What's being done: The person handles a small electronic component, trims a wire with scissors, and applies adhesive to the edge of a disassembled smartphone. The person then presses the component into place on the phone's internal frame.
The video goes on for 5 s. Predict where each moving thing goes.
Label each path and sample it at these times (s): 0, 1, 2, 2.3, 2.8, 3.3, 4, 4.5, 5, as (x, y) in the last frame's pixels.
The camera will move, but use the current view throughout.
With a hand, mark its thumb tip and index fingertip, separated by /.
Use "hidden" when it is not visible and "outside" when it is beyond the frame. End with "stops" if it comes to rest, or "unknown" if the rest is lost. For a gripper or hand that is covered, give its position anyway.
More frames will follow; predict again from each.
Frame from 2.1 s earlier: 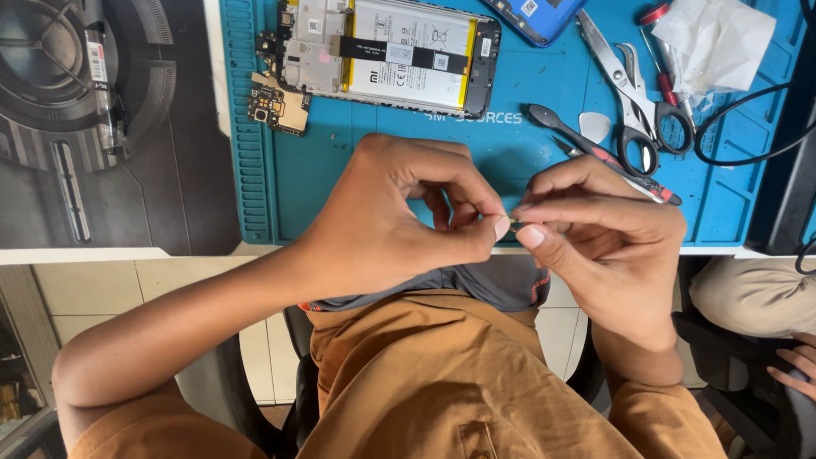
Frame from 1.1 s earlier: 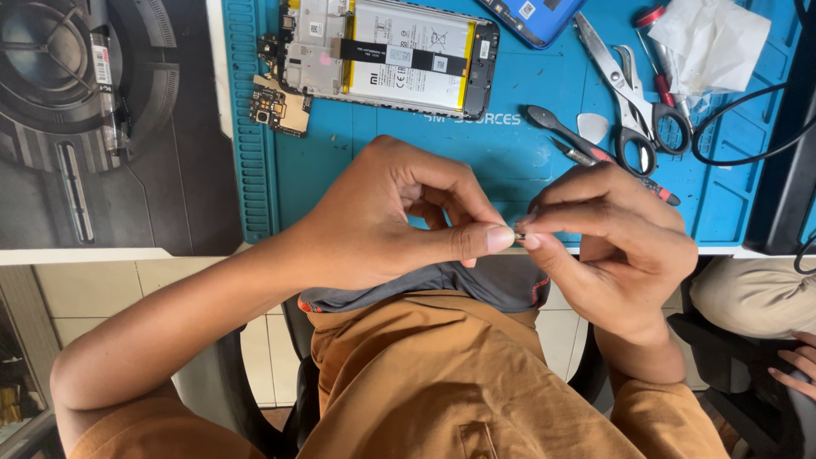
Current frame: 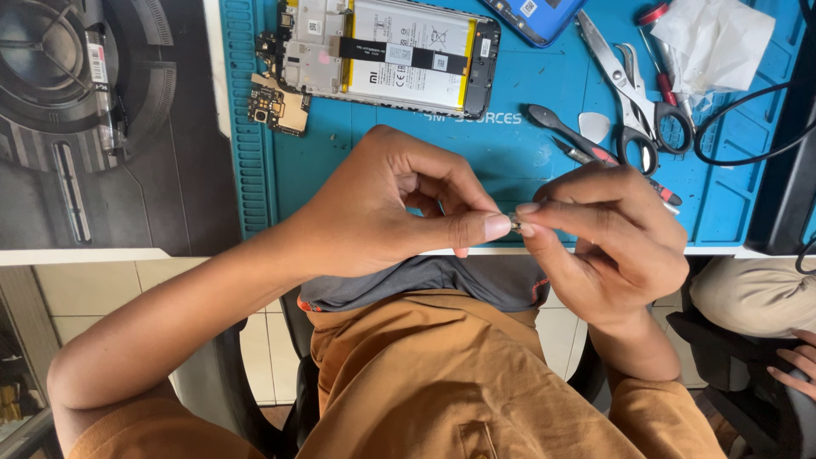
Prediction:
small flex cable: (514, 222) (516, 259) (515, 254) (518, 254) (517, 245) (510, 240) (494, 228) (496, 212) (510, 197)
left hand: (495, 234)/(497, 230) (504, 274)/(508, 257) (492, 264)/(496, 248) (494, 272)/(496, 249) (498, 251)/(504, 237) (500, 250)/(501, 240) (499, 242)/(495, 231) (495, 222)/(495, 214) (518, 208)/(517, 202)
right hand: (513, 212)/(536, 197) (529, 259)/(529, 240) (529, 252)/(528, 239) (530, 253)/(527, 238) (533, 270)/(531, 221) (527, 245)/(526, 228) (535, 221)/(525, 220) (523, 221)/(521, 207) (564, 199)/(549, 191)

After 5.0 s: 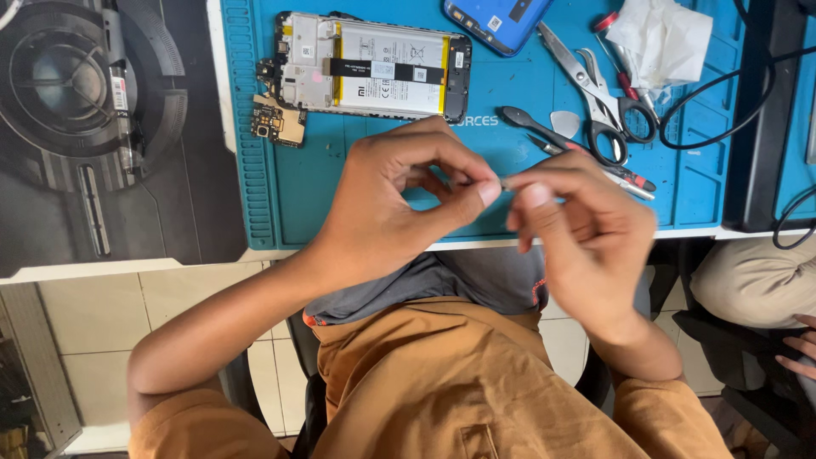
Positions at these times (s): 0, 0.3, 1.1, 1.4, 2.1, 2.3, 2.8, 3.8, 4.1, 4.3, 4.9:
small flex cable: (485, 186) (458, 153) (419, 151) (420, 168) (416, 183) (418, 183) (418, 184) (417, 182) (423, 181) (463, 205) (454, 225)
black-handled scissors: (597, 94) (600, 92) (490, 260) (494, 249) (490, 235) (488, 234) (485, 231) (485, 230) (554, 192) (578, 166) (534, 172)
left hand: (490, 193)/(489, 188) (476, 160)/(473, 157) (410, 166)/(411, 159) (413, 180)/(416, 178) (429, 192)/(432, 178) (431, 193)/(430, 187) (430, 191)/(430, 188) (430, 189)/(427, 188) (435, 188)/(431, 184) (453, 218)/(453, 203) (442, 233)/(453, 201)
right hand: (533, 185)/(521, 180) (628, 130)/(639, 98) (484, 302)/(503, 241) (469, 300)/(501, 234) (467, 276)/(495, 229) (466, 274)/(493, 230) (466, 265)/(489, 230) (475, 269)/(491, 226) (530, 267)/(562, 175) (515, 241)/(551, 174) (474, 225)/(508, 184)

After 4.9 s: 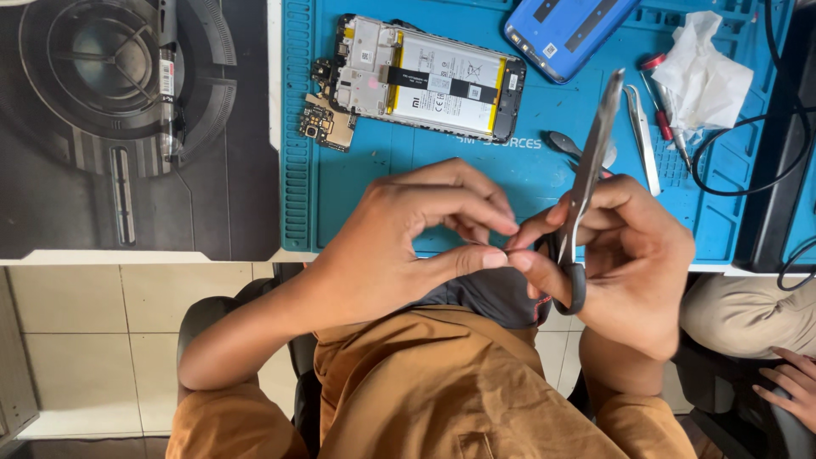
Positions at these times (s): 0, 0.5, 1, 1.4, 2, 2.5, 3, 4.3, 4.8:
small flex cable: (506, 251) (487, 205) (475, 211) (478, 214) (481, 220) stops
black-handled scissors: (580, 204) (562, 215) (513, 294) (533, 279) (510, 281) stops
left hand: (500, 261)/(513, 229) (482, 209)/(475, 198) (470, 211)/(467, 203) (474, 216)/(467, 209) (476, 220)/(470, 212) (481, 224)/(468, 221) stops
right hand: (520, 252)/(560, 215) (505, 282)/(539, 224) (480, 347)/(515, 284) (485, 329)/(528, 274) (476, 328)/(517, 274) (479, 310)/(523, 268) (479, 306)/(527, 269) (484, 321)/(525, 278) (481, 307)/(523, 273)

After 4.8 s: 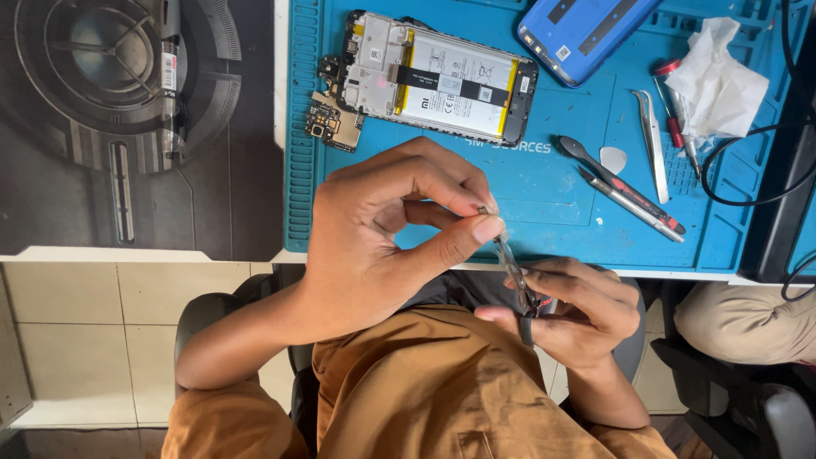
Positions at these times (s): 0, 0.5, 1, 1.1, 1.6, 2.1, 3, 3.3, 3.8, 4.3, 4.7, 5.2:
small flex cable: (491, 226) (489, 219) (483, 193) (484, 188) (500, 184) (517, 193) (426, 230) (418, 258) (446, 297) (484, 308) (459, 216) (417, 183)
black-handled scissors: (518, 282) (548, 276) (643, 180) (658, 144) (634, 145) (626, 139) stops
left hand: (488, 225)/(472, 222) (484, 217)/(471, 218) (468, 192)/(460, 191) (463, 185)/(460, 183) (474, 178)/(491, 169) (497, 195)/(511, 181) (406, 216)/(411, 211) (398, 246)/(407, 237) (438, 332)/(428, 315) (474, 296)/(462, 224) (440, 231)/(408, 178) (385, 193)/(361, 115)
right hand: (482, 310)/(525, 277) (505, 309)/(538, 273) (597, 208)/(670, 199) (623, 188)/(685, 187) (641, 183)/(659, 151) (532, 204)/(535, 191) (437, 238)/(441, 228) (459, 270)/(488, 221) (459, 296)/(461, 303) (497, 360)/(512, 340) (502, 239)/(495, 221) (449, 183)/(458, 166)

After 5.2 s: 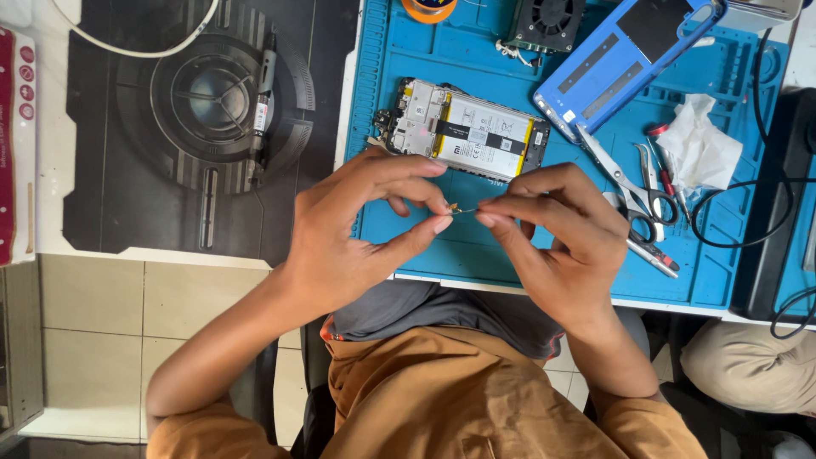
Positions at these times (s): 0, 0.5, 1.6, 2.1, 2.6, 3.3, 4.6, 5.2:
small flex cable: (464, 210) (468, 173) (492, 202) (488, 201) (507, 185) (511, 167) (505, 164) (500, 157)
opened smartphone frame with battery: (469, 133) (468, 135) (494, 158) (488, 160) (493, 144) (494, 129) stops
left hand: (441, 217)/(435, 159) (410, 170)/(441, 59) (481, 205)/(473, 99) (483, 201)/(463, 91) (492, 182)/(453, 60) (498, 163)/(447, 48) (496, 165)/(442, 42) (490, 155)/(429, 42)
right hand: (486, 213)/(495, 200) (475, 177)/(482, 172) (497, 200)/(509, 193) (490, 202)/(505, 195) (517, 180)/(528, 177) (524, 158)/(531, 152) (513, 162)/(527, 150) (504, 173)/(516, 152)

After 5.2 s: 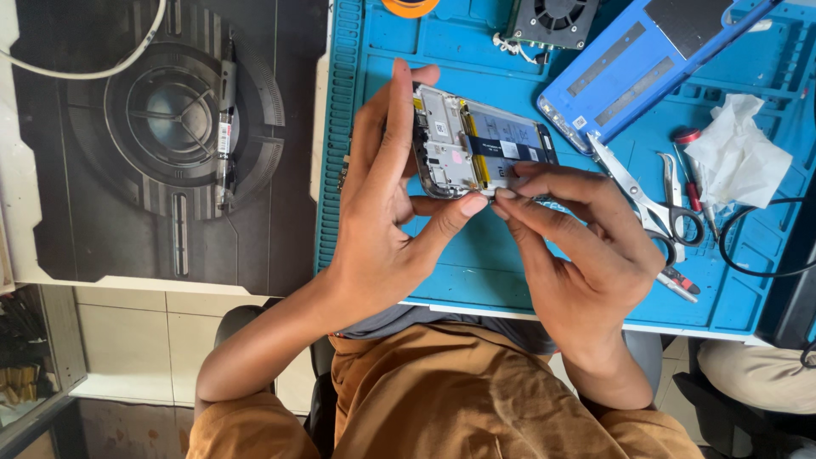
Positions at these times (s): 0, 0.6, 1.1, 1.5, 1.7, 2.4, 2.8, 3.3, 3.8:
opened smartphone frame with battery: (483, 149) (509, 248) (504, 341) (519, 345) (534, 346) (535, 343) (537, 345) (541, 340) (527, 343)
left hand: (478, 193)/(394, 56) (481, 296)/(435, 136) (485, 402)/(472, 227) (502, 396)/(476, 232) (514, 394)/(495, 239) (526, 391)/(521, 234) (528, 401)/(527, 240) (528, 406)/(518, 222) (482, 403)/(552, 246)
right hand: (498, 209)/(510, 189) (501, 310)/(581, 149) (502, 386)/(608, 267) (522, 399)/(625, 277) (523, 387)/(648, 288) (535, 389)/(664, 273) (529, 392)/(649, 279) (513, 400)/(688, 276) (494, 394)/(714, 328)

